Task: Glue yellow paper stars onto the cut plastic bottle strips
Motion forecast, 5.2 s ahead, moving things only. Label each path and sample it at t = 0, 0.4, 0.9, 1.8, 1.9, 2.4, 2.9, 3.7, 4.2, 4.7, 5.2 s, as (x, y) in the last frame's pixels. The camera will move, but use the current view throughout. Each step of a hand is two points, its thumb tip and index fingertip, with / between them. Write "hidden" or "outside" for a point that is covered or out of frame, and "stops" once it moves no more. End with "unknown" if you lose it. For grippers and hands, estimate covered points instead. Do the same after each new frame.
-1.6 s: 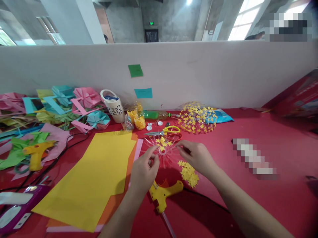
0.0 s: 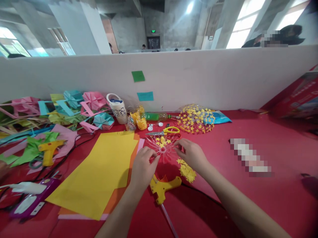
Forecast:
yellow hot glue gun: (161, 188) (161, 188) (161, 188) (161, 188) (161, 188) (161, 188) (161, 188) (157, 186) (172, 165) (181, 159) (181, 158)
yellow paper star: hidden hidden hidden hidden (185, 155) (185, 155) hidden hidden (148, 145) (158, 149) (157, 150)
left hand: (157, 156)/(156, 160) (155, 150)/(150, 160) (158, 152)/(156, 152) (158, 151)/(159, 150) (156, 151)/(156, 150) (162, 157)/(164, 157) (174, 163)/(177, 163) (145, 145)/(144, 148) (147, 147)/(147, 149) (157, 153)/(158, 155) (156, 153)/(157, 154)
right hand: (176, 150)/(174, 149) (181, 152)/(179, 153) (173, 152)/(173, 154) (185, 163)/(186, 164) (186, 163)/(186, 165) (186, 155)/(187, 159) (178, 169)/(175, 168) (168, 190)/(163, 186) (172, 172)/(172, 168) (177, 165)/(174, 163) (176, 165)/(171, 159)

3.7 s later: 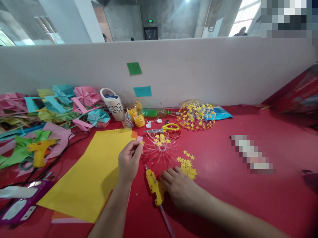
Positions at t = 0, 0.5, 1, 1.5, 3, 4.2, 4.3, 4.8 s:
yellow hot glue gun: (156, 186) (172, 166) (182, 158) (181, 158) (164, 183) stops
yellow paper star: hidden (146, 144) (156, 148) (156, 149) (170, 157) (169, 150) stops
left hand: (142, 145)/(142, 148) (145, 146)/(145, 148) (156, 152)/(156, 154) (155, 152)/(156, 153) (168, 159)/(167, 162) (173, 161)/(169, 148) (173, 161)/(168, 149) (168, 155)/(170, 156)
right hand: (168, 190)/(163, 186) (172, 173)/(172, 169) (177, 165)/(174, 162) (176, 165)/(171, 158) (177, 159)/(174, 158) (173, 149)/(173, 151) stops

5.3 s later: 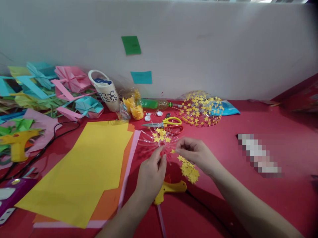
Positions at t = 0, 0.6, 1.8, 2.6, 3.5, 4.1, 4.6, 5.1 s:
yellow paper star: (173, 151) (169, 154) (166, 152) (165, 146) hidden hidden hidden hidden
left hand: (165, 157)/(166, 146) (165, 157)/(169, 154) (164, 155)/(169, 152) (140, 141)/(138, 133) (137, 139)/(137, 134) (137, 135)/(138, 134) (139, 137)/(136, 135) (144, 138)/(143, 136)
right hand: (175, 150)/(178, 152) (172, 152)/(174, 154) (175, 157)/(168, 152) (183, 149)/(183, 153) (190, 143)/(186, 139) (179, 158)/(173, 157) (183, 153)/(177, 150) (179, 158)/(176, 162)

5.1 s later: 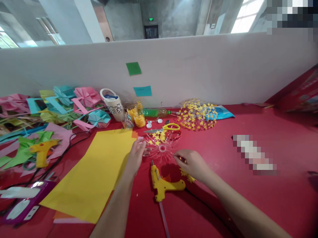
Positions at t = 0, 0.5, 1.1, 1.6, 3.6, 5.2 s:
clear plastic bottle top cut into strips: (162, 147) (162, 147) (162, 141) (168, 131) (162, 145) (160, 138)
left hand: (146, 142)/(145, 140) (146, 151)/(147, 149) (155, 146)/(154, 141) (171, 142)/(163, 138) (169, 150)/(159, 149) (165, 145)/(157, 140)
right hand: (177, 158)/(175, 162) (175, 142)/(176, 139) (176, 136)/(176, 135) (185, 131)/(184, 130) (177, 151)/(174, 146) (177, 150)/(173, 156)

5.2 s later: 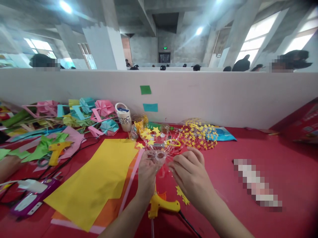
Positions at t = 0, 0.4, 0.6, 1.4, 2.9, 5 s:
clear plastic bottle top cut into strips: (160, 152) (161, 151) (161, 152) (166, 156) stops
left hand: (164, 159)/(158, 153) (165, 159)/(159, 153) (166, 159)/(158, 153) (170, 161)/(163, 157) (173, 163)/(168, 157) (170, 160)/(161, 152)
right hand: (173, 165)/(169, 170) (174, 164)/(171, 166) (177, 165)/(174, 162) (184, 164)/(177, 160) (180, 164)/(174, 161) (176, 163)/(172, 163)

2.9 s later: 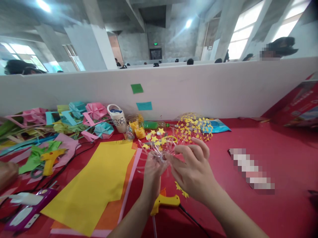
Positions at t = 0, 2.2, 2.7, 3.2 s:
left hand: (168, 160)/(163, 155) (165, 158)/(156, 150) unknown
right hand: (174, 161)/(168, 158) (170, 160)/(166, 160) (178, 164)/(176, 156) (190, 159)/(185, 154)

